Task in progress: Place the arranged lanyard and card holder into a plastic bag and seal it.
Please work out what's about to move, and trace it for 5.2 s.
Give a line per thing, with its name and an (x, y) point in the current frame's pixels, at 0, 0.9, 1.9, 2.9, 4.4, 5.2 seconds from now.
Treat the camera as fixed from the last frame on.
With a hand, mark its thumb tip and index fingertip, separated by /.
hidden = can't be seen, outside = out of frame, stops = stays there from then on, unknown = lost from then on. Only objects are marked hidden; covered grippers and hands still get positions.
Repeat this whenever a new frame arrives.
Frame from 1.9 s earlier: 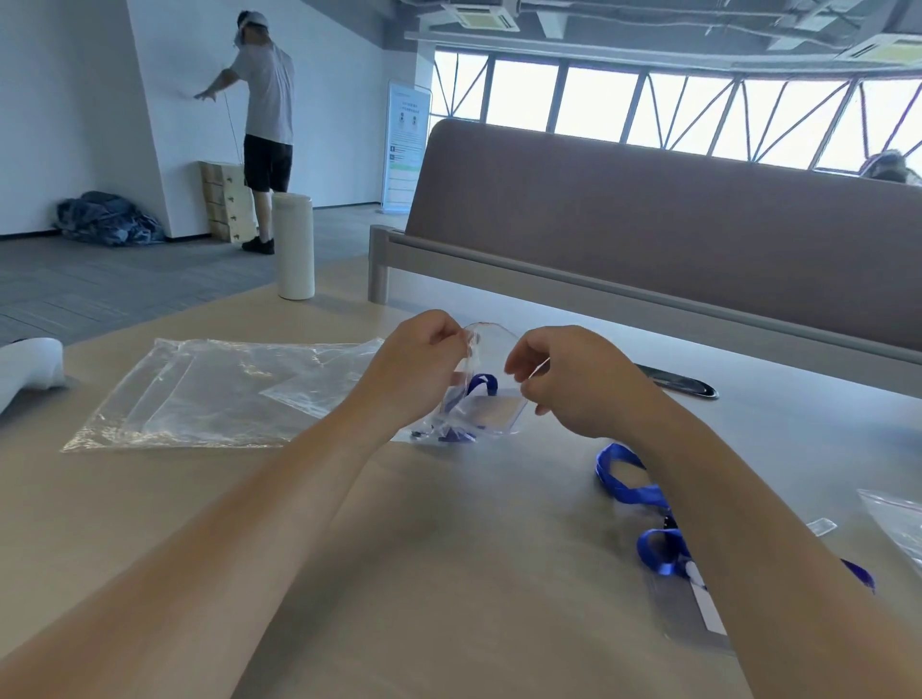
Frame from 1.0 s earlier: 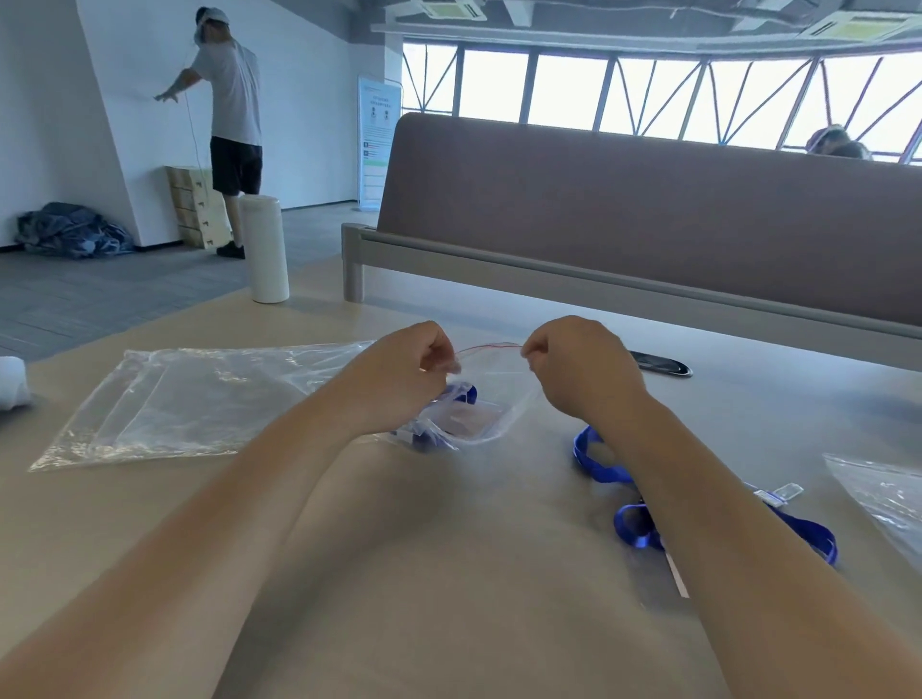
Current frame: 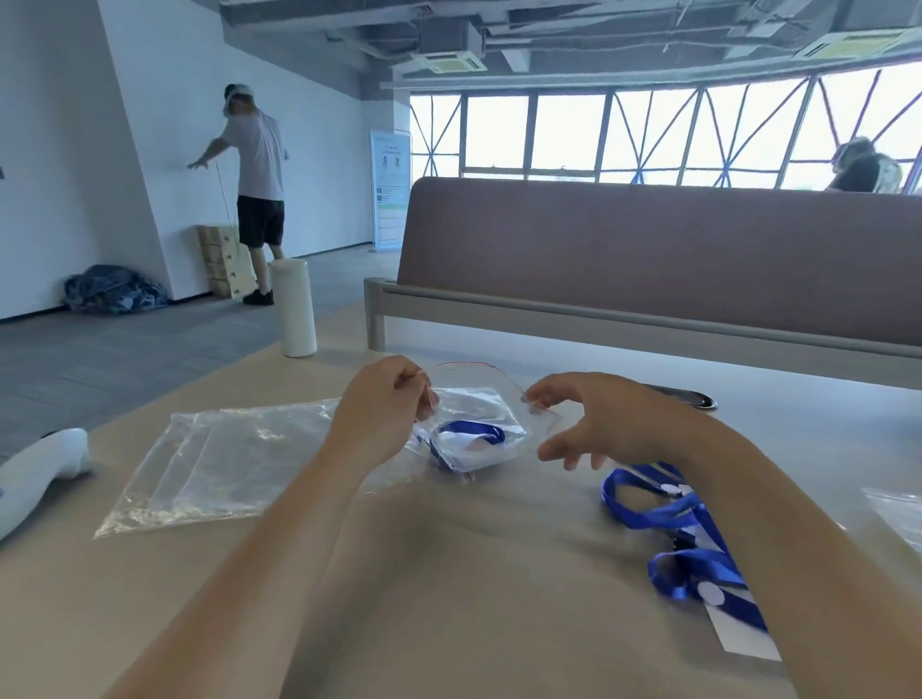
clear zip bag: (475, 418) (500, 426) (494, 442) (502, 439) (505, 445) (491, 442)
card holder wrapped in blue lanyard: (470, 440) (495, 439) (495, 452) (498, 448) (498, 451) (496, 455)
left hand: (407, 377)/(426, 392) (452, 411)/(439, 412) (476, 414)/(473, 417) (464, 405)/(462, 413) (480, 415)/(479, 422) (442, 418)/(438, 426)
right hand: (538, 448)/(521, 400) (591, 396)/(583, 395) (502, 411)/(501, 412) (518, 405)/(519, 418) (526, 418)/(527, 428) (552, 400)/(557, 417)

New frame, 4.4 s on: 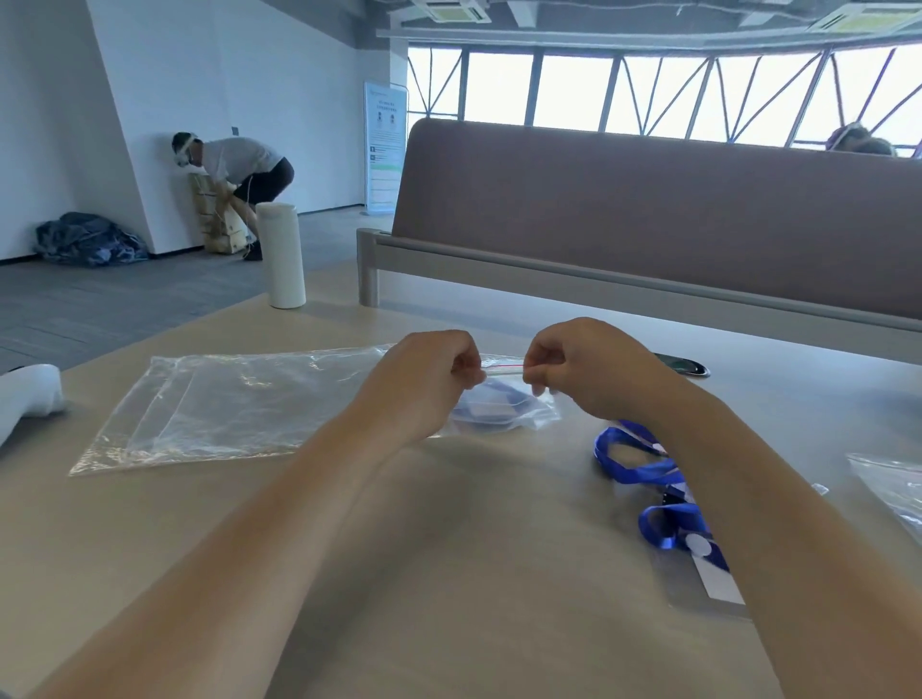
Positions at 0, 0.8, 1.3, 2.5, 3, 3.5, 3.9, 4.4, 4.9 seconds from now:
clear zip bag: (501, 396) (491, 391) (479, 405) (575, 296) outside hidden outside outside outside
card holder wrapped in blue lanyard: (494, 402) (506, 410) (503, 451) (647, 423) hidden hidden hidden outside outside
left hand: (477, 365)/(476, 372) (438, 365)/(434, 374) (383, 352)/(388, 356) (432, 122)/(443, 134) outside outside outside outside (920, 445)/(914, 444)
right hand: (524, 369)/(525, 379) (554, 349)/(558, 367) (589, 357)/(583, 374) (709, 118)/(700, 137) outside unknown

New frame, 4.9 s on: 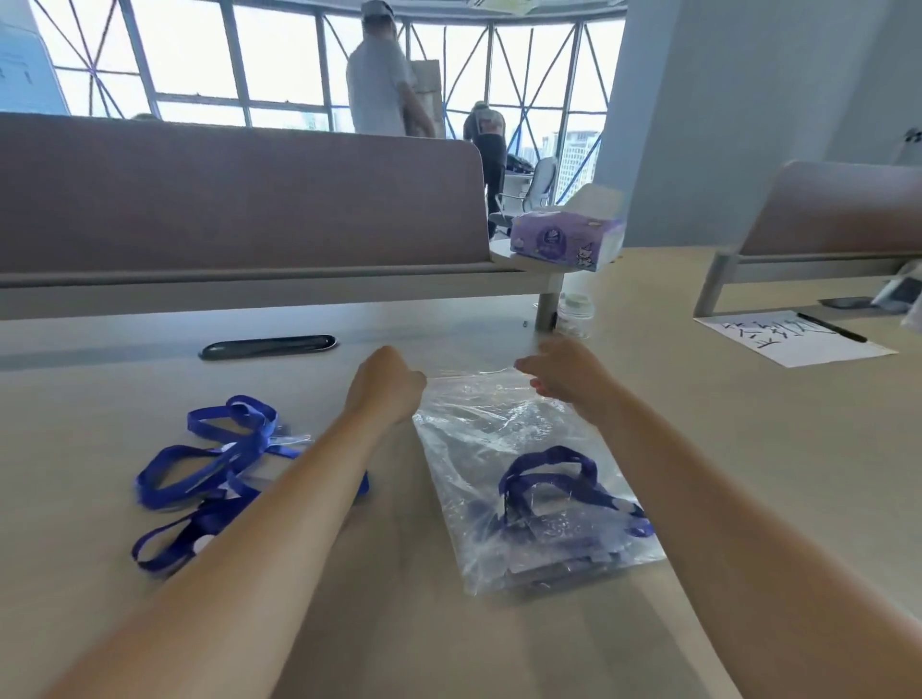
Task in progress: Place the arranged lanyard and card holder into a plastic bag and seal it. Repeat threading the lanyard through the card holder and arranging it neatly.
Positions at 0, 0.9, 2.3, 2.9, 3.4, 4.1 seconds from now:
clear card holder with white card: (267, 548) (267, 548) (272, 542) (166, 510) (32, 416) (103, 430)
blue lanyard: (187, 536) (248, 518) (238, 497) (261, 467) (221, 494) (168, 500)
left hand: (414, 374)/(412, 374) (117, 441)/(120, 462) (201, 599)/(165, 552) (98, 487)/(70, 492) outside (15, 441)/(27, 418)
right hand: (511, 362)/(525, 364) (189, 472)/(198, 461) (251, 492)/(261, 491) (226, 435)/(230, 446) (181, 486)/(195, 489) (155, 536)/(174, 539)

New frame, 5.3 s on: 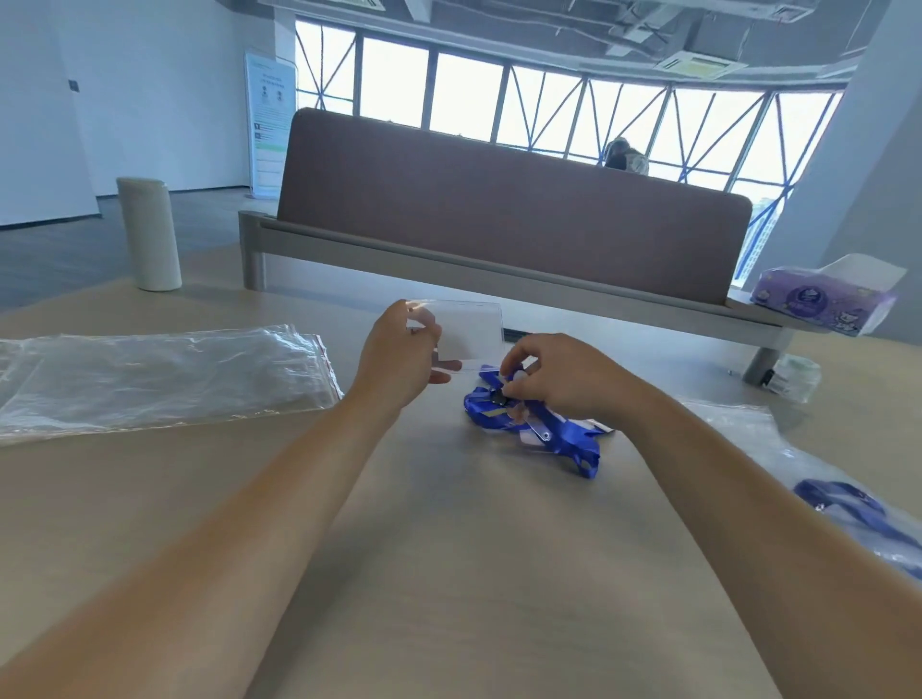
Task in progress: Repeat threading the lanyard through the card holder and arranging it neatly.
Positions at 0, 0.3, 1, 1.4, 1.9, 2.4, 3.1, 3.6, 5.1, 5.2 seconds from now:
clear card holder with white card: (461, 331) (449, 321) (392, 304) (392, 302) (422, 342) (449, 354) (441, 363) (376, 289) (391, 346) (377, 330)
blue lanyard: (526, 418) (524, 414) (478, 397) (459, 400) (468, 411) (468, 412) (464, 416) (393, 331) (380, 332) (373, 324)
left hand: (433, 327)/(436, 316) (418, 317)/(425, 309) (360, 299)/(365, 291) (364, 293)/(367, 289) (401, 324)/(419, 321) (421, 318)/(428, 338) (420, 320)/(416, 334) (338, 278)/(332, 275) (370, 303)/(363, 305) (353, 294)/(348, 294)
right hand: (507, 384)/(503, 374) (514, 364)/(489, 372) (418, 340)/(420, 345) (420, 288)/(420, 302) (434, 305)/(438, 313) (431, 304)/(435, 304) (420, 303)/(422, 301) (379, 341)/(427, 347) (404, 310)/(402, 315) (398, 322)/(391, 315)

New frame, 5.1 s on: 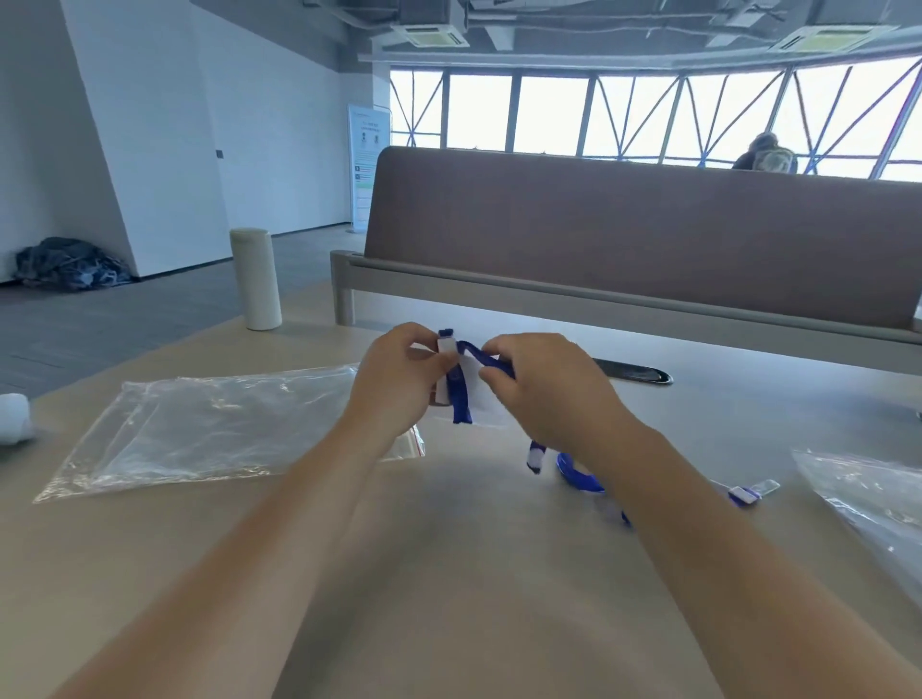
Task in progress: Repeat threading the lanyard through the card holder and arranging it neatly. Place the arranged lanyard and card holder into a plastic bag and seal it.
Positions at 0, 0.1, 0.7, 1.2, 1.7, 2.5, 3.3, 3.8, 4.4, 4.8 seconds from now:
clear card holder with white card: (473, 392) (458, 374) (475, 325) (514, 465) (511, 441) (510, 440) (503, 437) (497, 423) (473, 426) (486, 432)
blue lanyard: (461, 378) (453, 368) (452, 349) (487, 443) (490, 423) (487, 428) (479, 423) (483, 415) (454, 417) (467, 424)
clear zip bag: (245, 428) (245, 428) (245, 428) (245, 428) (245, 428) (245, 428) (245, 428) (245, 428) (245, 428) (271, 435)
left hand: (449, 345)/(443, 347) (432, 336)/(427, 336) (430, 313)/(439, 314) (497, 398)/(502, 384) (492, 387)/(481, 381) (488, 375)/(479, 380) (481, 369)/(467, 375) (452, 356)/(441, 351) (387, 419)/(383, 432) (442, 459)/(395, 429)
right hand: (486, 354)/(484, 359) (480, 367)/(473, 358) (472, 402)/(463, 420) (530, 407)/(520, 422) (503, 357)/(522, 382) (488, 387)/(501, 377) (489, 376)/(482, 361) (495, 370)/(485, 361) (458, 376)/(454, 368) (466, 384)/(462, 372)

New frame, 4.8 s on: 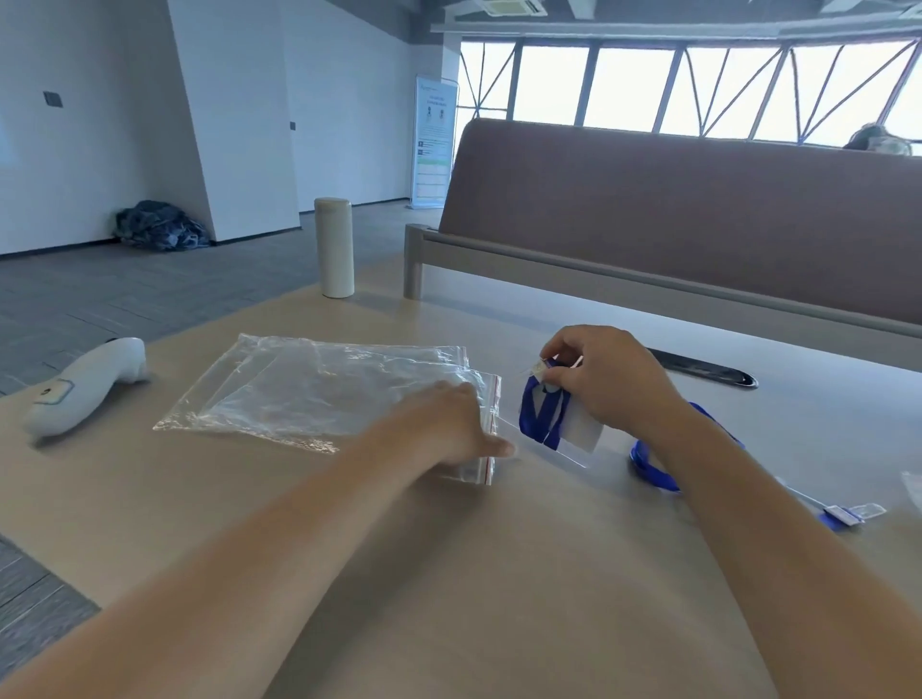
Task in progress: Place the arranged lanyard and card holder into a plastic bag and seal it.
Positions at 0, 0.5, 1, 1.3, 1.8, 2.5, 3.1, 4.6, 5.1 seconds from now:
clear card holder with white card: (562, 418) (564, 409) (578, 399) (574, 392) (571, 405) (565, 388) (551, 383) (515, 380) (499, 391)
blue lanyard: (542, 408) (545, 400) (558, 386) (555, 380) (554, 397) (549, 379) (536, 375) (506, 371) (512, 391)
clear zip bag: (353, 398) (367, 396) (425, 381) (417, 382) (446, 377) (451, 383) (442, 379) (458, 372) (466, 387)
left hand: (514, 440)/(466, 405) (477, 409)/(475, 418) (505, 366)/(502, 378) (520, 359)/(519, 368) (513, 335)/(516, 348) (528, 365)/(537, 368) (521, 356)/(527, 365) (494, 320)/(495, 333) (471, 351)/(459, 369)
right hand: (545, 367)/(541, 354) (551, 355)/(547, 344) (566, 342)/(563, 334) (568, 330)/(566, 325) (560, 354)/(562, 350) (564, 332)/(574, 328) (552, 332)/(556, 330) (550, 345)/(546, 320) (568, 344)/(552, 353)

